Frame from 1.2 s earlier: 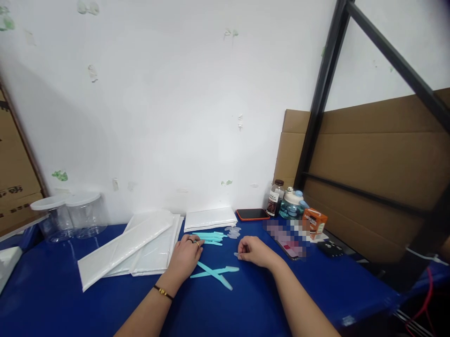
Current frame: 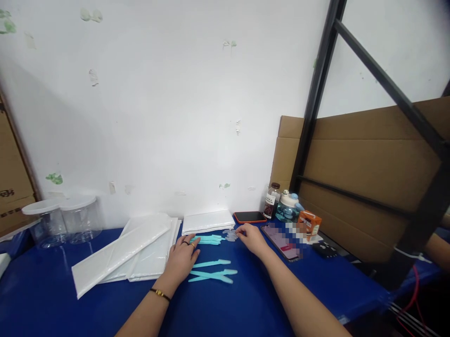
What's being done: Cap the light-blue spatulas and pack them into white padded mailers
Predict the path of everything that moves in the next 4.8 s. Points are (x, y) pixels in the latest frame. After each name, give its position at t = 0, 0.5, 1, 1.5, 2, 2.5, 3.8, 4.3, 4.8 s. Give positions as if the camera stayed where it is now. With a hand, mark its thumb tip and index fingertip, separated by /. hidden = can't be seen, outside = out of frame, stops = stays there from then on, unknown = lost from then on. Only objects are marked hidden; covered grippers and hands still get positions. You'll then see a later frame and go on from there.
light-blue spatula: hidden hidden hidden hidden (204, 252) (208, 253) (210, 259) (210, 259) hidden
clear plastic cap: (234, 233) (228, 253) (219, 257) (223, 259) hidden hidden hidden hidden hidden
clear plastic cap: hidden hidden hidden (232, 233) (232, 232) (224, 248) (222, 257) hidden hidden
left hand: (199, 249)/(202, 240) (199, 255)/(199, 256) (204, 259)/(204, 260) (200, 252)/(203, 248) (200, 253)/(201, 250) (201, 253)/(200, 256) (197, 251)/(197, 254) (198, 250)/(197, 254) (203, 252)/(204, 243)
right hand: (237, 235)/(234, 235) (231, 254)/(229, 253) (223, 260)/(222, 259) (238, 235)/(235, 234) (236, 234)/(235, 237) (224, 248)/(224, 248) (230, 240)/(228, 244) (227, 242)/(225, 246) (238, 236)/(231, 232)

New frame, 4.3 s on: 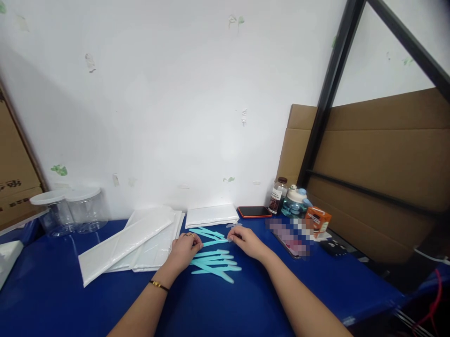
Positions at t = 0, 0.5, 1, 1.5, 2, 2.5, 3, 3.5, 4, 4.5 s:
light-blue spatula: hidden hidden hidden hidden (209, 232) (208, 233) (213, 240) (213, 240) hidden hidden
clear plastic cap: hidden (236, 226) (231, 241) (226, 240) (222, 244) hidden hidden hidden hidden hidden
clear plastic cap: hidden hidden hidden hidden hidden hidden (237, 225) (230, 229) (218, 240) hidden
left hand: (201, 244)/(200, 248) (206, 246)/(207, 237) (202, 248)/(202, 249) (203, 245)/(204, 244) (206, 247)/(206, 245) (202, 244)/(203, 236) (197, 239)/(199, 244) (196, 238)/(198, 241) (201, 241)/(203, 244) (198, 244)/(201, 244)
right hand: (231, 237)/(228, 240) (242, 231)/(235, 227) (236, 242)/(236, 242) (230, 241)/(229, 242) (226, 245)/(225, 245) (221, 237)/(222, 235) (237, 225)/(234, 224) (233, 228)/(232, 232) (223, 235)/(220, 238) (233, 231)/(230, 231)

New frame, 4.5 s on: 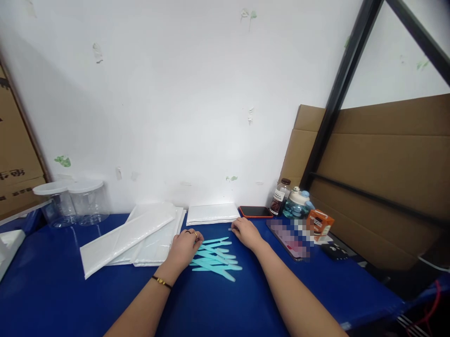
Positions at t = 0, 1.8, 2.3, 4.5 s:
white padded mailer: (127, 242) (127, 242) (126, 241) (206, 253)
bunch of light-blue spatulas: (216, 259) (234, 222) (247, 229) hidden
left hand: (199, 241)/(202, 242) (232, 233)/(234, 225) (177, 235)/(158, 204) (221, 249)/(193, 212)
right hand: (235, 230)/(231, 229) (224, 230)/(219, 220) (242, 219)/(240, 216) (223, 245)/(210, 213)

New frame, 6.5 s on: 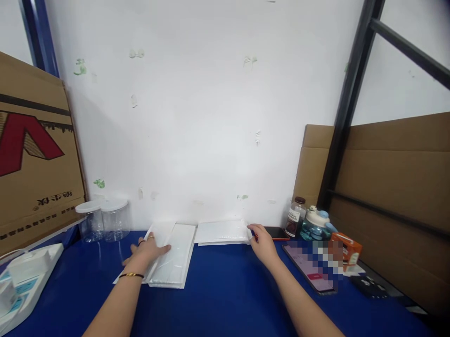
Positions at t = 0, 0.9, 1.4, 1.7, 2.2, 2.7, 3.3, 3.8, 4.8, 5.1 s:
white padded mailer: (146, 251) (222, 267) (240, 239) (237, 241) (219, 254) (180, 258) (171, 238) (160, 218) (167, 240) (163, 246)
bunch of light-blue spatulas: hidden hidden hidden hidden (256, 261) (237, 271) (230, 272) stops
left hand: (169, 244)/(155, 233) (204, 282)/(220, 250) (225, 245)/(241, 227) (222, 243)/(238, 227) (195, 258)/(216, 240) (152, 258)/(179, 238) (146, 236)/(176, 224) (150, 220)/(164, 200) (168, 247)/(156, 230) (182, 248)/(168, 227)
right hand: (256, 239)/(247, 227) (242, 255)/(237, 249) (250, 239)/(241, 238) (251, 241)/(243, 244) (251, 240)/(251, 254) (250, 249)/(250, 257) (244, 251)/(246, 256) (245, 251)/(246, 258) (255, 255)/(250, 257) (249, 288)/(241, 247)

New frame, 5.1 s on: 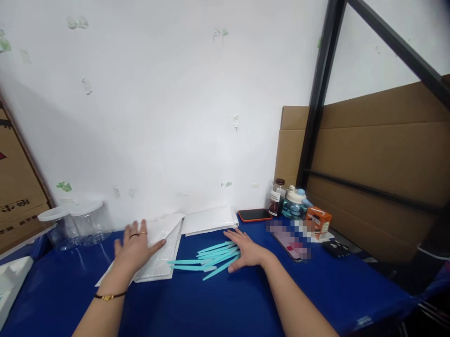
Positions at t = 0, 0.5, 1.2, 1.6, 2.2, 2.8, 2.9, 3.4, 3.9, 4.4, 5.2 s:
light-blue spatula: hidden hidden hidden hidden hidden (216, 251) (218, 250) (211, 238) hidden hidden hidden
light-blue spatula: hidden hidden hidden hidden hidden hidden hidden (218, 255) (218, 250) (215, 242) hidden
light-blue spatula: hidden hidden hidden hidden hidden hidden hidden hidden (218, 257) (215, 256) (206, 240)
clear plastic cap: hidden hidden hidden hidden hidden hidden (229, 249) (230, 238) hidden hidden hidden
clear plastic cap: hidden hidden hidden hidden hidden hidden hidden hidden hidden (227, 256) (231, 239)
left hand: (166, 241)/(150, 224) (213, 259)/(204, 238) (205, 244)/(205, 247) (201, 241)/(201, 243) (208, 245)/(208, 248) (206, 246)/(207, 244) (208, 250)/(208, 249) (200, 237)/(201, 241) (209, 249)/(208, 253) (206, 249)/(205, 247) (201, 241)/(202, 238)
right hand: (233, 268)/(226, 232) (225, 280)/(221, 240) (227, 242)/(228, 241) (234, 238)/(235, 238) (225, 244)/(225, 244) (231, 248)/(230, 244) (230, 252)/(228, 247) (237, 241)/(235, 240) (234, 251)/(232, 251) (229, 259)/(228, 252) (236, 244)/(235, 242)

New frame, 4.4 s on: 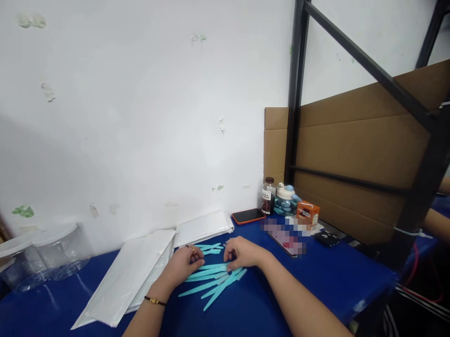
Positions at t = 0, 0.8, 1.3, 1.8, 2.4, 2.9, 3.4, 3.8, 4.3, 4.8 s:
light-blue spatula: (212, 267) (201, 251) hidden hidden hidden hidden hidden hidden hidden hidden
light-blue spatula: hidden (214, 265) (214, 257) (209, 257) hidden hidden hidden hidden hidden hidden
light-blue spatula: hidden (203, 278) (203, 278) (210, 275) (206, 258) hidden hidden hidden hidden hidden
light-blue spatula: hidden (202, 290) (202, 290) (202, 290) (202, 290) (212, 273) (203, 261) hidden hidden hidden
light-blue spatula: hidden (221, 288) (221, 288) (221, 288) (221, 288) (221, 288) (221, 288) (220, 288) (219, 271) (202, 261)
clear plastic cap: (226, 265) (228, 246) hidden hidden hidden hidden hidden hidden hidden hidden
clear plastic cap: hidden hidden hidden hidden hidden (221, 269) (229, 244) hidden hidden hidden
clear plastic cap: hidden hidden hidden hidden hidden hidden hidden (232, 271) (227, 261) (234, 246)
left hand: (202, 261)/(202, 259) (196, 253)/(198, 250) (202, 257)/(203, 262) (202, 278)/(200, 274) (195, 259)/(195, 262) (206, 273)/(206, 277) (196, 260)/(196, 261) (215, 272)/(211, 266) (214, 278)/(213, 277) (191, 263)/(192, 262)
right hand: (228, 268)/(226, 261) (233, 250)/(232, 248) (232, 254)/(229, 256) (223, 267)/(220, 265) (234, 247)/(233, 246) (223, 273)/(222, 267) (230, 251)/(229, 249) (234, 274)/(232, 267) (229, 267)/(226, 260) (239, 249)/(238, 250)

